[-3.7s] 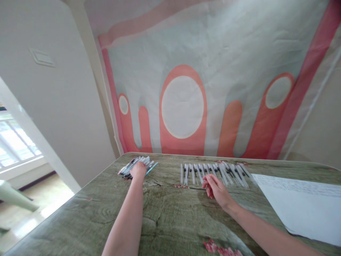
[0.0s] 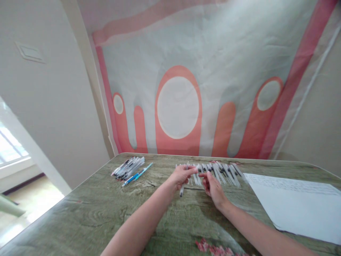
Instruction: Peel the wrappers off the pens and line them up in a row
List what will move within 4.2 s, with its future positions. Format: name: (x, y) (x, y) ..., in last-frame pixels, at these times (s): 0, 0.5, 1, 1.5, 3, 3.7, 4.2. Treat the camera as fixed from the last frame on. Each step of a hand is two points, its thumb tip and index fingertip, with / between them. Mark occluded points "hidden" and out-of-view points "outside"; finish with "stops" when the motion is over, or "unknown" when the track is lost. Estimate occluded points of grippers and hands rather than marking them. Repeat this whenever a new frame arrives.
right hand: (208, 174)/(200, 177) (206, 175)/(199, 179) (206, 175)/(199, 179) (205, 175)/(199, 180) (196, 183)/(197, 189) (195, 184)/(195, 190) (194, 186)/(197, 194)

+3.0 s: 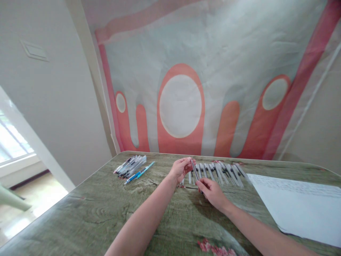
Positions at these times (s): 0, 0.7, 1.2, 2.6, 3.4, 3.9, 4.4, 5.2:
left hand: (190, 159)/(192, 160) (186, 157)/(188, 161) (174, 164)/(174, 166) (186, 162)/(189, 163) stops

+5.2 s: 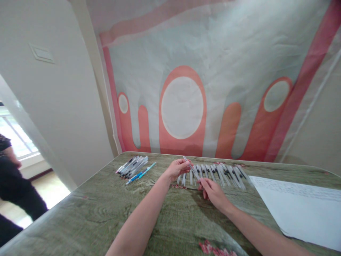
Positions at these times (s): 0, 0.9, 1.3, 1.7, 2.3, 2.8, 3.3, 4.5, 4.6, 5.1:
clear pen with black tip: (192, 169) (192, 168) (191, 168) (188, 167) (188, 166) (172, 160) (191, 169) (176, 173) stops
left hand: (189, 163)/(190, 162) (189, 163)/(189, 163) (188, 163)/(188, 164) (184, 159)/(184, 160) (185, 159)/(185, 160) (169, 153)/(170, 155) (190, 163)/(190, 163) (176, 166)/(175, 166) (175, 167)/(174, 166) (185, 169)/(184, 167)

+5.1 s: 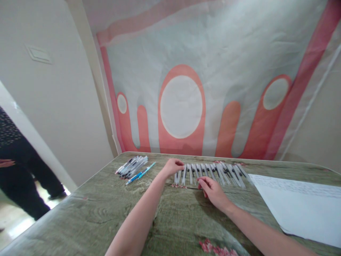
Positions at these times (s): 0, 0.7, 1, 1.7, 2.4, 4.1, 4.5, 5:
clear pen with black tip: hidden hidden hidden hidden hidden hidden (167, 151) (201, 176)
left hand: (185, 169)/(184, 166) (183, 166)/(184, 164) (179, 167)/(179, 164) (174, 166)/(174, 163) (153, 164)/(150, 162) (142, 165)/(140, 165) (166, 154)/(166, 156) (203, 178)/(203, 182)
right hand: (201, 181)/(198, 182) (205, 177)/(202, 177) (205, 177)/(202, 178) (205, 177)/(202, 179) (205, 178)/(201, 180) (205, 178)/(201, 180) (205, 177)/(202, 179) (212, 173)/(209, 179)

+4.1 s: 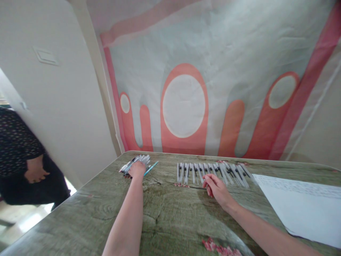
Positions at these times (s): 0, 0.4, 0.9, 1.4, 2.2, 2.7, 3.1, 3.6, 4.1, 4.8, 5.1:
clear pen with black tip: hidden (170, 150) (204, 175) (200, 187) (200, 187) (200, 187) (199, 186) (192, 188) (177, 160) (184, 163) (187, 165)
left hand: (145, 164)/(143, 164) (168, 154)/(169, 155) (206, 177)/(206, 181) (214, 174)/(215, 181) stops
right hand: (208, 177)/(204, 180) (207, 176)/(204, 178) (215, 172)/(211, 178) (213, 173)/(208, 175) (213, 174)/(209, 177) (213, 174)/(209, 178) (214, 173)/(211, 178) (214, 173)/(207, 173) (213, 173)/(208, 173) (213, 174)/(209, 176) (212, 174)/(208, 176)

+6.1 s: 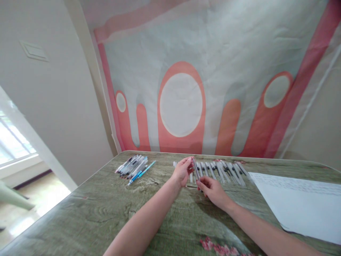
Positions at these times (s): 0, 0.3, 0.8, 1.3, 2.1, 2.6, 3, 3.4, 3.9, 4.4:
left hand: (191, 159)/(194, 158) (189, 159)/(190, 160) (189, 159)/(189, 162) (184, 157)/(185, 161) (174, 165)/(173, 165) (174, 166)/(174, 166) (174, 165)/(174, 165) (175, 157)/(175, 158) (191, 162)/(193, 161) (189, 161)/(191, 161)
right hand: (199, 183)/(199, 186) (199, 183)/(198, 186) (198, 184)/(198, 187) (197, 185)/(199, 189) (197, 186)/(199, 190) (197, 186)/(199, 190) (197, 186)/(199, 190) (198, 184)/(199, 189) (204, 176)/(198, 183) (203, 177)/(200, 184)

